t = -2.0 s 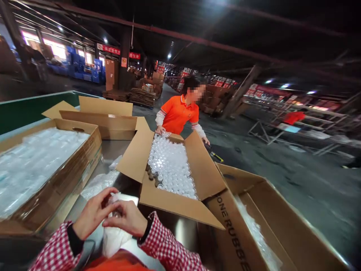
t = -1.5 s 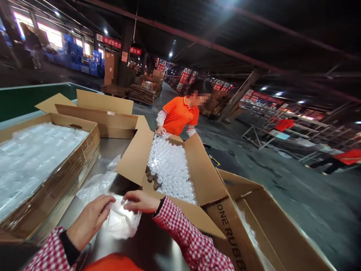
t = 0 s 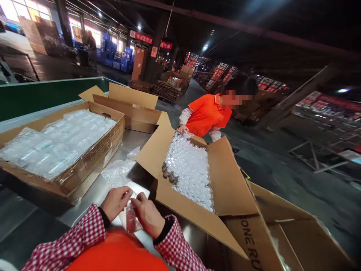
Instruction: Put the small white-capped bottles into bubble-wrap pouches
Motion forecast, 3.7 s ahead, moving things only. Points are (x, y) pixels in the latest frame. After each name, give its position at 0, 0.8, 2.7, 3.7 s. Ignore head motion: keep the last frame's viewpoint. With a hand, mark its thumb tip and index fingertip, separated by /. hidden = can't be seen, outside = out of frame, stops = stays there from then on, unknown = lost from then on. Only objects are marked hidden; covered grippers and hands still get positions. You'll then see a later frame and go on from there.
clear bubble-wrap pouch: (129, 216) (132, 200) (105, 122) hidden
small white-capped bottle: (131, 215) (130, 204) (105, 122) hidden
clear bubble-wrap pouch: (115, 175) hidden hidden (137, 176)
left hand: (134, 192)/(132, 201) (119, 187)/(119, 176) (107, 126)/(107, 125) (128, 162)/(132, 161)
right hand: (132, 207)/(128, 204) (136, 210)/(130, 209) (113, 189)/(112, 183) (156, 161)/(156, 161)

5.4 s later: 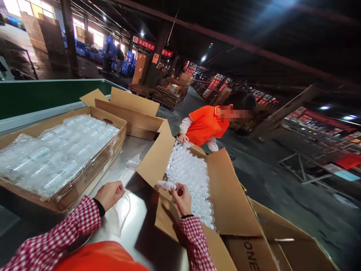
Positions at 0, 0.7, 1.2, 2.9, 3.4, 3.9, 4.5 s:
clear bubble-wrap pouch: (117, 213) (122, 209) (121, 216) hidden (110, 129) (111, 132) hidden
small white-capped bottle: (166, 185) (122, 211) (121, 218) hidden (110, 129) (111, 132) hidden
clear bubble-wrap pouch: hidden hidden hidden hidden (116, 167) (116, 167) (131, 187)
left hand: (124, 190)/(121, 194) (134, 190)/(130, 199) (134, 194)/(131, 203) unknown
right hand: (172, 188)/(175, 188) (128, 210)/(126, 203) (122, 217)/(116, 215) (125, 155)/(128, 152) unknown

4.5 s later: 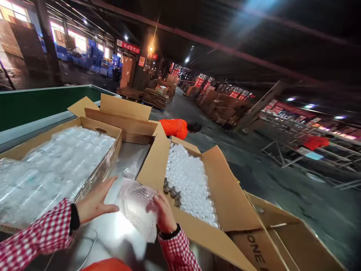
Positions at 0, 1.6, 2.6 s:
clear bubble-wrap pouch: (139, 207) (130, 216) (128, 239)
small white-capped bottle: hidden (170, 183) (135, 226)
left hand: (119, 206)/(119, 178) (125, 199)/(123, 208) (137, 205)/(136, 212)
right hand: (153, 195)/(149, 198) (171, 187)/(170, 184) (136, 219)/(129, 214)

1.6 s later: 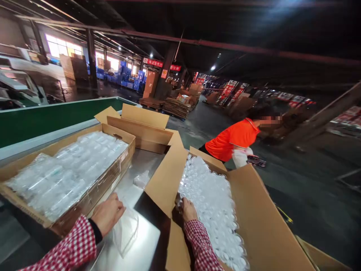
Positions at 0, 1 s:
clear bubble-wrap pouch: (125, 230) (117, 257)
small white-capped bottle: (180, 202) (129, 244)
left hand: (124, 209)/(121, 219) (134, 218)/(132, 227)
right hand: (182, 207)/(180, 203) (131, 236)/(125, 227)

